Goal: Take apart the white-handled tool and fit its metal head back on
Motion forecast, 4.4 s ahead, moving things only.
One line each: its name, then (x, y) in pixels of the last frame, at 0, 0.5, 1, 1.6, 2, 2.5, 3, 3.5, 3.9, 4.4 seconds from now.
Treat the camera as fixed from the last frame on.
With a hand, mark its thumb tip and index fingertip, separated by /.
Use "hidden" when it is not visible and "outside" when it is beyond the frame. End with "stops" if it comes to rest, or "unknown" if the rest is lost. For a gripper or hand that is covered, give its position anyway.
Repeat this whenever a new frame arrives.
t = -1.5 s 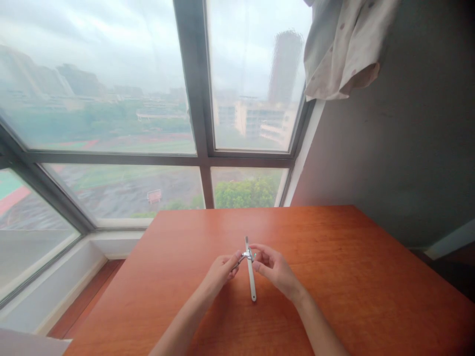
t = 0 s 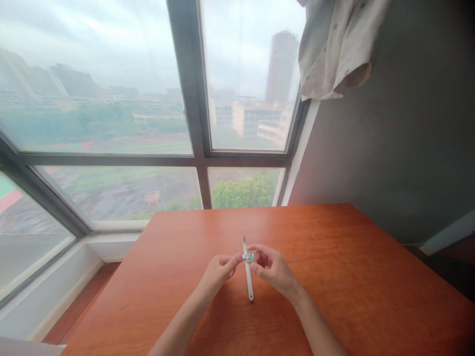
metal razor handle: (239, 259) (235, 256) (235, 255) (235, 255) (234, 254) (233, 251) (225, 245) stops
white-handled brush: (248, 271) (248, 271) (248, 271) (248, 271) (248, 271) (248, 270) (247, 261) (252, 250) stops
teal and black razor cartridge: (252, 256) (260, 248) (307, 261) (308, 259) (312, 259) (315, 264) stops
left hand: (243, 254)/(230, 277) (237, 250)/(227, 273) (235, 250)/(228, 272) (235, 249)/(229, 272) (234, 249)/(229, 272) (234, 248)/(233, 263) (227, 245)/(227, 257) (227, 242)/(227, 256) (231, 247)/(231, 256) (232, 247)/(234, 252)
right hand: (250, 266)/(247, 252) (259, 258)/(257, 245) (312, 268)/(304, 256) (310, 260)/(304, 257) (316, 258)/(310, 254) (251, 262)/(248, 264) (249, 267)/(243, 250) (256, 250)/(248, 253) stops

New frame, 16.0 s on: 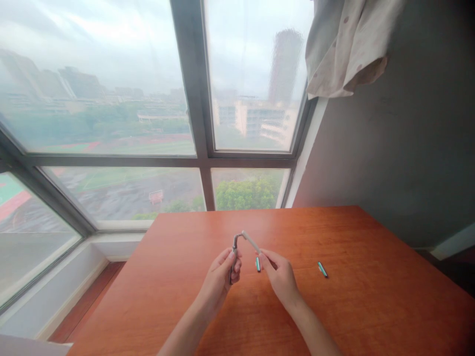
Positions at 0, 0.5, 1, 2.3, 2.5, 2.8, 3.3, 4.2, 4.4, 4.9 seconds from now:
right hand: (261, 255)/(254, 254) (262, 253)/(255, 256) (261, 254)/(254, 255) (262, 255)/(254, 255) (261, 255)/(253, 255) (261, 255)/(253, 258) (262, 254)/(255, 259) (261, 256)/(256, 265) stops

